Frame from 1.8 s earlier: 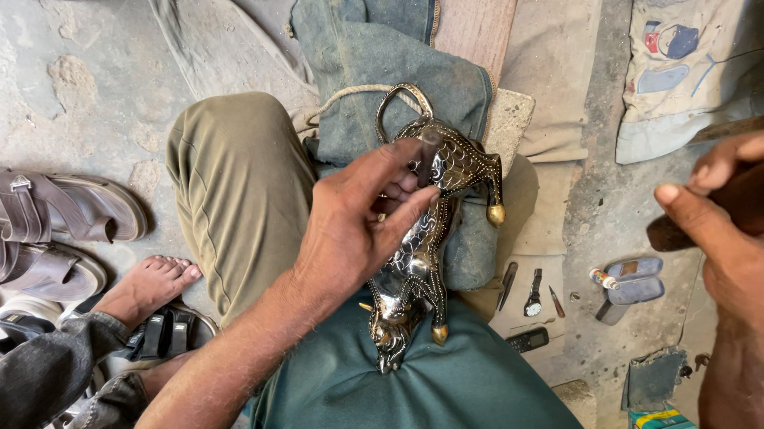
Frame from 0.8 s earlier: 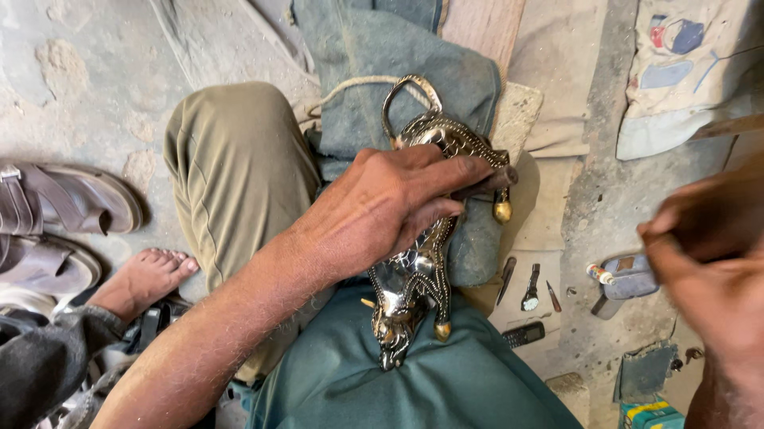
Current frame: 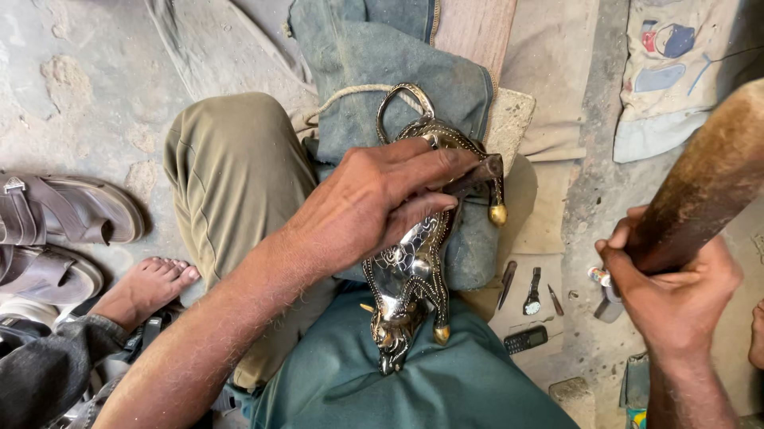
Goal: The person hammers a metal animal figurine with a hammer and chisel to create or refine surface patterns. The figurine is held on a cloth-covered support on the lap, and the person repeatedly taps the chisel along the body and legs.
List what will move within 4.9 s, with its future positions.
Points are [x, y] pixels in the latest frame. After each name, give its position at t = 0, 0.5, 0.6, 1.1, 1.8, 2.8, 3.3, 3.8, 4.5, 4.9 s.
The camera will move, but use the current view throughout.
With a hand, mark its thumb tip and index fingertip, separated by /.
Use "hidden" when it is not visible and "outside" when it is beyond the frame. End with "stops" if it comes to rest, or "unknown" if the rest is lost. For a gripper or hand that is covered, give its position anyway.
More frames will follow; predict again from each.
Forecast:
small steel chisel: [470, 179] [484, 180] [485, 183] [473, 187] [430, 168] [328, 197] [452, 336] [415, 294] [408, 169] [397, 174]
flat wooden mallet stick: [698, 179] [707, 229] [645, 194] [709, 209] [645, 89] [531, 217] [493, 260] [502, 263] [679, 206] [687, 194]
left hand: [460, 207]/[479, 156] [456, 209]/[483, 155] [454, 210]/[481, 159] [454, 211]/[469, 162] [432, 203]/[425, 152] [349, 213]/[321, 195] [470, 356]/[460, 331] [433, 311]/[422, 299] [409, 202]/[409, 159] [405, 206]/[403, 158]
right hand: [612, 245]/[629, 228] [631, 227]/[661, 205] [630, 227]/[653, 200] [640, 223]/[675, 188] [636, 151]/[648, 122] [511, 245]/[515, 226] [465, 267]/[495, 226] [463, 264]/[503, 226] [580, 250]/[610, 218] [594, 242]/[637, 205]

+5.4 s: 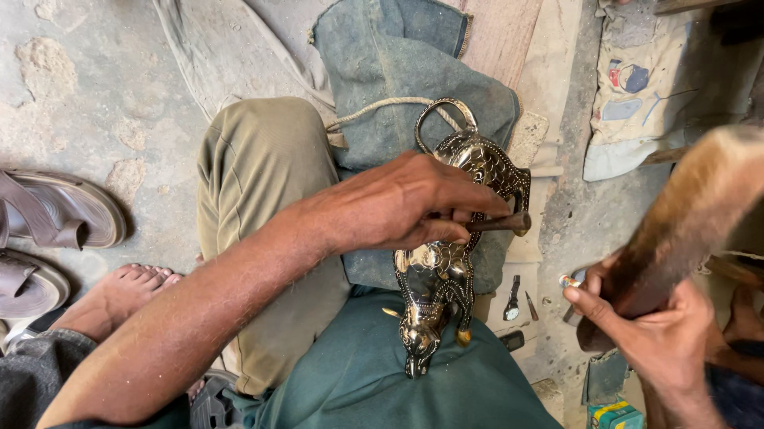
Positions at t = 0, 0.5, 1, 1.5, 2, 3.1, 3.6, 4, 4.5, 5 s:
small steel chisel: [495, 223] [502, 221] [500, 252] [483, 233] [458, 198] [392, 186] [472, 203] [478, 209] [482, 236] [467, 226]
flat wooden mallet stick: [674, 232] [684, 286] [700, 317] [586, 270] [617, 184] [666, 84] [673, 214] [684, 181] [630, 257] [614, 218]
left hand: [470, 244]/[510, 207] [476, 243]/[522, 212] [467, 253]/[516, 236] [464, 248]/[503, 225] [452, 224]/[470, 180] [420, 209]/[397, 193] [455, 229]/[473, 179] [461, 241]/[486, 196] [463, 253]/[493, 221] [455, 243]/[478, 210]
right hand: [583, 294]/[603, 272] [589, 301]/[606, 292] [590, 301]/[610, 298] [595, 287]/[616, 274] [602, 239]/[613, 191] [580, 93]/[577, 51] [622, 201]/[629, 151] [603, 272]/[619, 241] [611, 297]/[624, 278] [623, 258]/[646, 216]

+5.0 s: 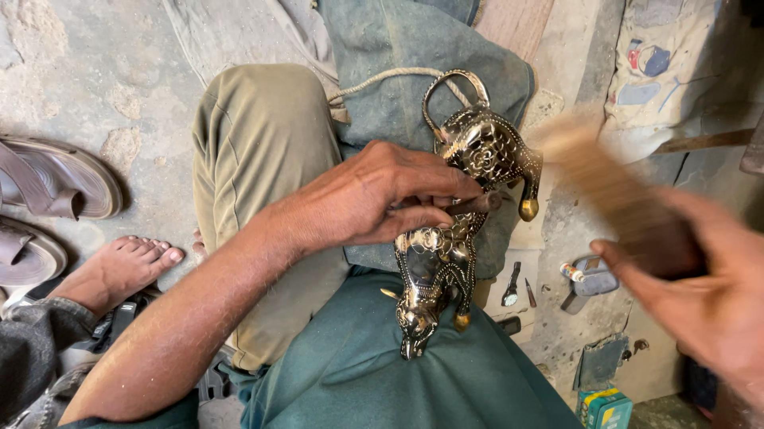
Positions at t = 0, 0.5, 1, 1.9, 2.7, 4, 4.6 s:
small steel chisel: [470, 206] [451, 178] [411, 169] [387, 189] [478, 175] [438, 163] [440, 165]
flat wooden mallet stick: [621, 203] [592, 126] [701, 101] [506, 74] [636, 158] [702, 263] [638, 71]
left hand: [457, 223]/[482, 190] [443, 210]/[454, 160] [424, 203]/[412, 166] [414, 204]/[389, 182] [468, 211]/[482, 160] [440, 199]/[442, 152] [440, 202]/[438, 156]
right hand: [628, 244]/[654, 202] [630, 197]/[624, 155] [617, 113]/[618, 104] [587, 104]/[620, 86] [611, 240]/[631, 204] [671, 269]/[710, 241] [629, 158]/[631, 140]

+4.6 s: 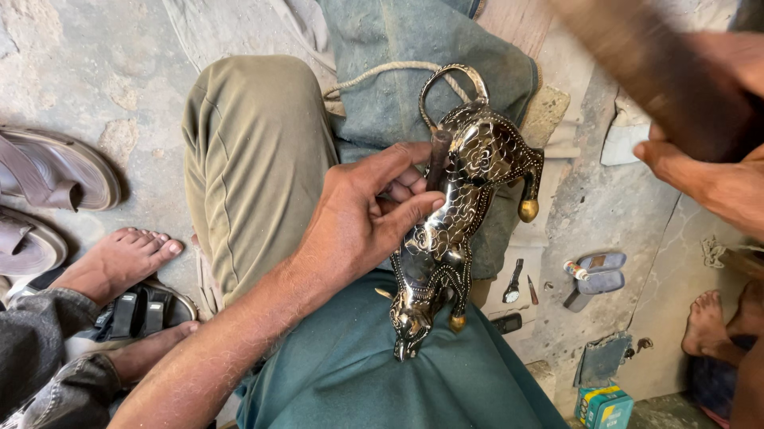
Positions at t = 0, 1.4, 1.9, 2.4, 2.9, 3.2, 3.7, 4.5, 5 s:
small steel chisel: [437, 163] [448, 167] [468, 180] [346, 128] [424, 146] [424, 144] [474, 158] [499, 188] [492, 215]
flat wooden mallet stick: [651, 66] [726, 73] [640, 151] [657, 284] [678, 235] [731, 150] [598, 135] [662, 197] [715, 267]
left hand: [437, 201]/[435, 153] [449, 205]/[454, 151] [453, 218]/[470, 163] [379, 176]/[369, 126] [432, 185]/[430, 143] [439, 179]/[428, 142] [465, 196]/[476, 138] [476, 221]/[511, 171] [466, 229]/[506, 200]
right hand: [637, 157]/[641, 139] [661, 169]/[679, 167] [654, 218]/[661, 193] [592, 253]/[640, 247] [638, 227]/[671, 204] [659, 158]/[682, 146] [644, 182]/[661, 143] [638, 235]/[658, 217] [624, 252]/[656, 242]

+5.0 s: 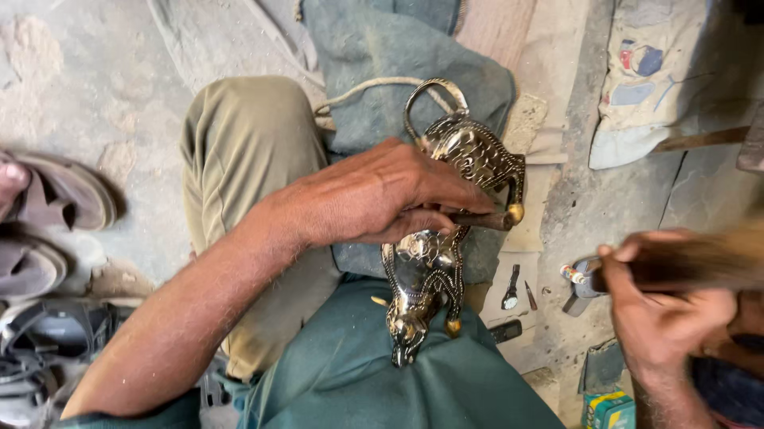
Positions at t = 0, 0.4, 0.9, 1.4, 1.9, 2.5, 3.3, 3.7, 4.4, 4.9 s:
engraved metal bull figurine: [441, 231] [441, 231] [441, 231] [441, 231] [441, 231] [441, 231] [441, 231] [441, 231] [425, 216] [410, 207]
small steel chisel: [479, 219] [436, 161] [432, 157] [411, 152] [393, 163] [423, 154] [411, 152] [433, 155] [349, 294] [341, 296]
flat wooden mallet stick: [698, 262] [716, 243] [643, 67] [620, 24] [523, 87] [628, 62] [708, 33] [704, 164] [474, 296] [474, 296]
left hand: [455, 233]/[491, 204] [436, 193]/[446, 147] [432, 193]/[436, 137] [424, 188]/[414, 147] [414, 191]/[394, 166] [427, 196]/[426, 135] [424, 190]/[415, 141] [434, 193]/[436, 143] [383, 338]/[362, 276] [386, 331]/[376, 289]
right hand: [612, 251]/[640, 240] [626, 246]/[658, 231] [641, 152]/[628, 107] [600, 88]/[574, 38] [608, 82]/[581, 55] [650, 140]/[655, 133] [647, 87]/[642, 77] [656, 139]/[646, 102] [512, 259]/[519, 244] [479, 190]/[487, 161]

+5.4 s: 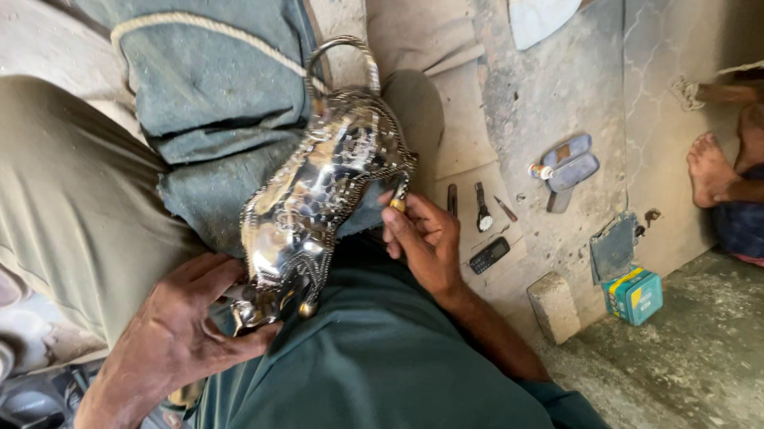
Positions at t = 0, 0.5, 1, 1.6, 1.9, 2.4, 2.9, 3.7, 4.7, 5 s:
small steel chisel: [235, 292] [158, 272] [189, 157] [245, 123] [250, 105] [285, 99] [282, 106] [276, 108] [272, 107] [291, 112]
flat wooden mallet stick: [403, 234] [403, 234] [403, 234] [420, 169] [511, 101] outside [414, 54] outside outside [437, 78]
left hand: [270, 331]/[256, 284] [211, 302]/[186, 238] [211, 179]/[209, 156] [264, 163]/[248, 115] [269, 152]/[251, 91] [279, 146]/[279, 76] [279, 152]/[276, 93] [279, 149]/[275, 96] [275, 145]/[269, 97] [288, 157]/[285, 105]
right hand: [390, 215]/[381, 202] [442, 173]/[446, 156] [313, 92]/[306, 50] [401, 206]/[403, 175] [455, 153]/[478, 121] [477, 103]/[482, 64] [495, 84]/[471, 45] [479, 78]/[453, 25] [475, 70]/[459, 30] [486, 144]/[469, 94]

